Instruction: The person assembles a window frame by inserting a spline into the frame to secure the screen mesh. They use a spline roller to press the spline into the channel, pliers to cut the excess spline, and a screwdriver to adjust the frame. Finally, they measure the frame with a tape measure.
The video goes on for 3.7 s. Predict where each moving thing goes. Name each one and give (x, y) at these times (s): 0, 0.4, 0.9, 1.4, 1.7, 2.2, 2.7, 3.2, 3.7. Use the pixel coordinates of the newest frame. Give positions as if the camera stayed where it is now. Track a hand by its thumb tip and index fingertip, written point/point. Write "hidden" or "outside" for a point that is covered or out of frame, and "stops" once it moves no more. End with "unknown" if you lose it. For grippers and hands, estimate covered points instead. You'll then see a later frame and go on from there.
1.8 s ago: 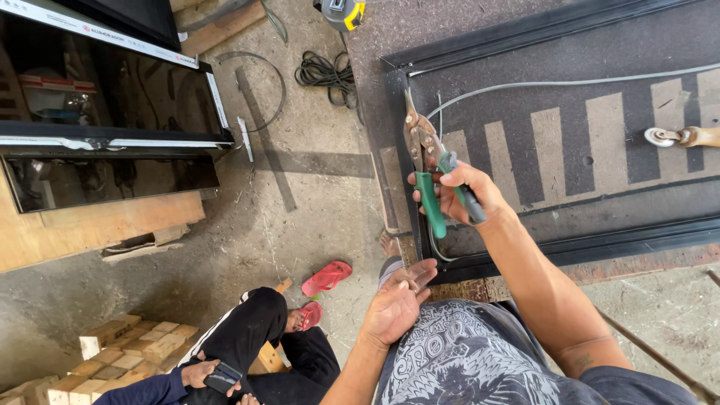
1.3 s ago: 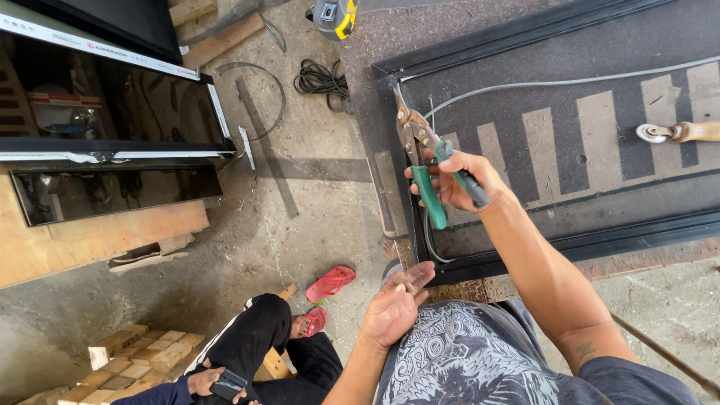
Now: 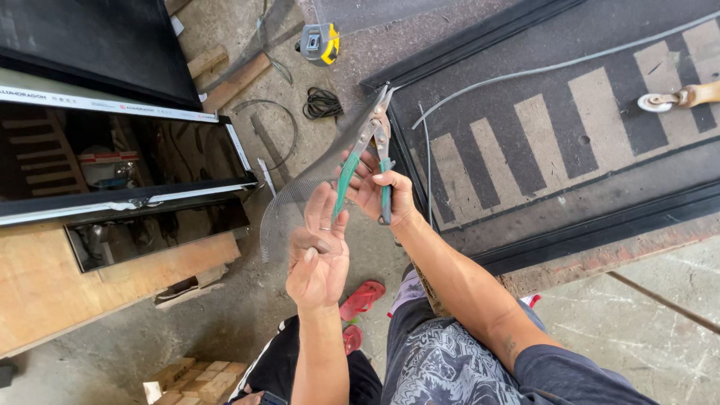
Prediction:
green-handled tin snips: (372, 141) (372, 142) (373, 136) (369, 149) (367, 151) (361, 148) (355, 144) (364, 170) (391, 146)
strip of screen mesh: (306, 189) (309, 196) (295, 187) (268, 124) (249, 95) (262, 91) (230, 91) (234, 111) hidden
left hand: (312, 252)/(320, 248) (297, 260)/(307, 257) (281, 241)/(287, 238) (236, 181)/(248, 182) (193, 158)/(203, 166) (180, 149)/(185, 158) (131, 145)/(132, 151) (200, 167)/(207, 171) (330, 172)/(343, 152)
right hand: (379, 180)/(359, 152) (371, 182)/(355, 150) (375, 167)/(367, 158) (360, 174)/(358, 169) (347, 172)/(351, 161) (330, 157)/(336, 159) (325, 163)/(332, 162) (340, 215)/(349, 205) (355, 183)/(361, 179)

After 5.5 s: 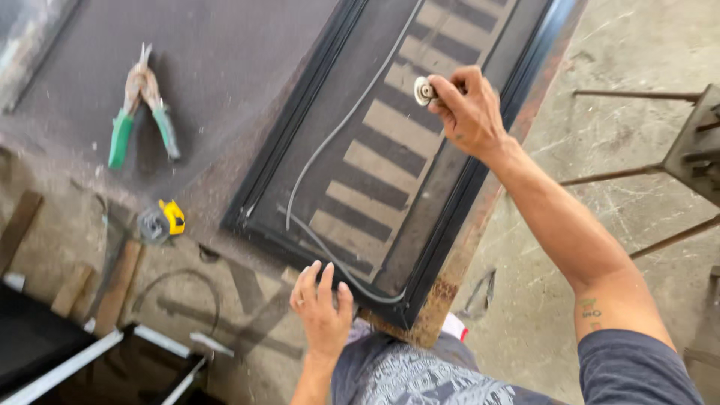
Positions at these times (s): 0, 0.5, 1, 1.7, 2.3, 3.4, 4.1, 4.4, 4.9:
wooden-handled spline roller: (452, 94) outside outside (400, 203) (434, 324) (409, 299) (408, 304) (402, 298) (378, 291)
yellow and black screwdriver: hidden outside outside (410, 165) (378, 191) stops
grey rubber spline cord: (335, 261) (335, 261) (335, 261) (335, 261) (349, 235) (321, 222) stops
right hand: (439, 93)/(440, 74) outside outside (403, 203)/(397, 176) (437, 330)/(439, 302) (406, 305)/(416, 297) (411, 313)/(423, 305) (399, 302)/(416, 297) (369, 287)/(385, 282)

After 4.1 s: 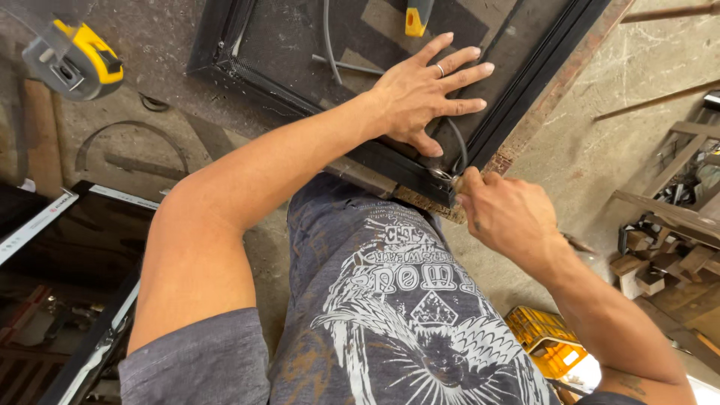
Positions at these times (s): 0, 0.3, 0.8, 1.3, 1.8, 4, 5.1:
wooden-handled spline roller: (484, 197) (476, 188) (458, 183) (376, 127) (327, 102) (470, 37) (470, 37)
yellow and black screwdriver: (417, 16) (417, 16) (417, 16) (417, 16) (417, 16) (546, 65) (473, 177)
left hand: (433, 152)/(482, 99) (431, 152)/(479, 97) (353, 87)/(399, 12) (334, 66)/outside (340, 60)/(380, 4) (424, 182)/(436, 165) (437, 151)/(440, 146)
right hand: (468, 198)/(481, 188) (454, 186)/(473, 179) (423, 169)/(442, 162) (343, 127)/(369, 116) (289, 90)/(312, 80) (562, 85)/(584, 39) (470, 184)/(478, 173)

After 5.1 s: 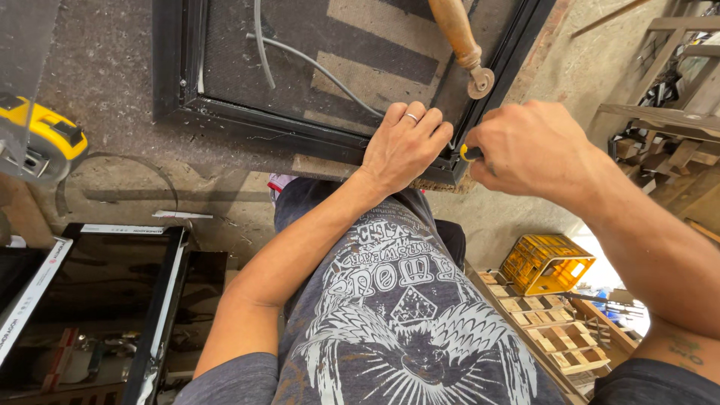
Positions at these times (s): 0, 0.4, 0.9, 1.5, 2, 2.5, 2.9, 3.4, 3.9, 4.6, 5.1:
yellow and black screwdriver: (475, 151) (476, 165) (477, 184) (496, 144) (488, 153) (495, 151) (497, 151) (478, 164) (538, 154) (487, 129) (499, 162)
grey rubber spline cord: (332, 77) (328, 76) (330, 77) (327, 80) (326, 80) (324, 80) (320, 78) (323, 80) (340, 95) (335, 91) (332, 90)
left hand: (437, 139)/(439, 133) (437, 138)/(440, 129) (436, 138)/(437, 136) (437, 135)/(436, 134) (439, 134)/(438, 132) (439, 135)/(439, 133) (438, 133)/(438, 132) (439, 137)/(440, 132) (435, 141)/(449, 132) (433, 147)/(453, 139) (429, 145)/(455, 138)
right hand: (479, 168)/(484, 153) (470, 169)/(485, 157) (465, 204)/(465, 176) (491, 156)/(504, 129) (477, 165)/(486, 135) (485, 165)/(498, 136) (486, 168)/(497, 137) (468, 182)/(475, 150) (525, 155)/(542, 136) (467, 123)/(481, 115) (488, 147)/(508, 143)

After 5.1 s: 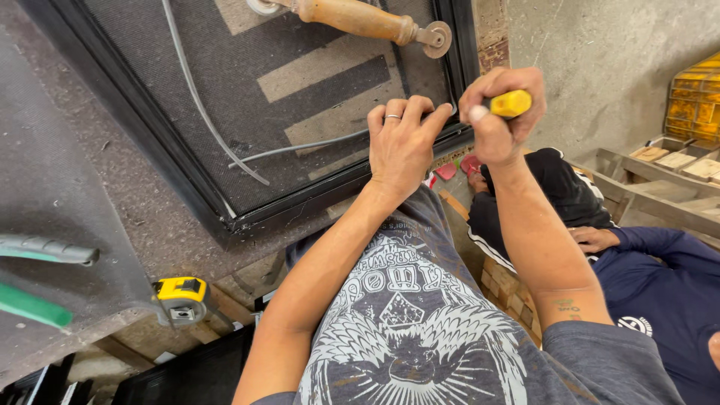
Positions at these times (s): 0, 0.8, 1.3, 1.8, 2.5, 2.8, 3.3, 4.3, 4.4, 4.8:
yellow and black screwdriver: (501, 106) (532, 90) (534, 94) (524, 113) (559, 116) (552, 92) (531, 86) (566, 94) (544, 87) (529, 99)
grey rubber spline cord: (321, 143) (324, 144) (324, 142) (325, 143) (329, 141) (339, 143) (336, 143) (341, 143) (341, 136) (337, 142)
left hand: (429, 128)/(447, 106) (429, 126)/(447, 107) (429, 124)/(448, 106) (432, 124)/(451, 105) (447, 128)/(454, 115) (451, 139)/(461, 117) (448, 139)/(458, 116) (456, 126)/(458, 111) (457, 125)/(457, 114) (456, 127)/(457, 121)
right hand: (479, 100)/(497, 83) (537, 67)/(561, 65) (543, 74)/(564, 77) (537, 95)/(564, 89) (558, 99)/(587, 93) (570, 69)/(575, 73) (509, 74)/(519, 80) (606, 67)/(604, 69) (562, 66)/(564, 69) (509, 84)/(519, 91)

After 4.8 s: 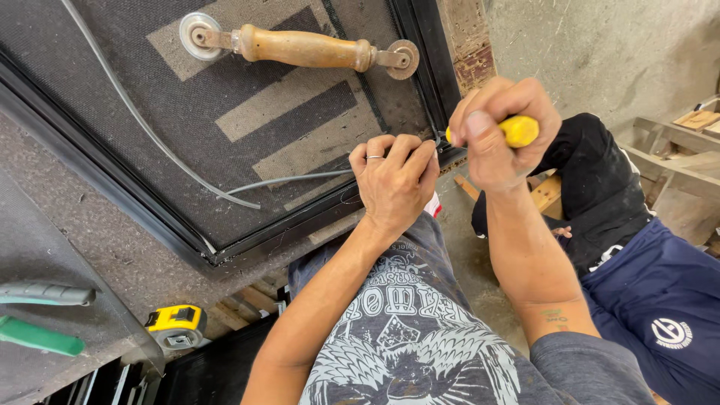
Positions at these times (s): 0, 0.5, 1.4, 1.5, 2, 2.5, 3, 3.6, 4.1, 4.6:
yellow and black screwdriver: (501, 133) (496, 133) (483, 157) (477, 182) (545, 141) (522, 155) (504, 169) (500, 158) (480, 156) (475, 151)
left hand: (434, 151)/(433, 145) (432, 152)/(431, 142) (432, 153)/(431, 150) (432, 148)/(432, 143) (429, 150)/(431, 143) (424, 142)/(427, 141) (424, 151)/(428, 143) (420, 151)/(430, 145) (417, 150)/(429, 145) (422, 160)/(424, 152)
right hand: (476, 117)/(491, 122) (467, 111)/(484, 116) (440, 139)/(454, 148) (452, 164)/(471, 168) (568, 129)/(567, 119) (535, 179)/(557, 140) (508, 186)/(504, 159) (501, 170)/(494, 149) (484, 179)/(486, 149) (484, 165)/(490, 142)

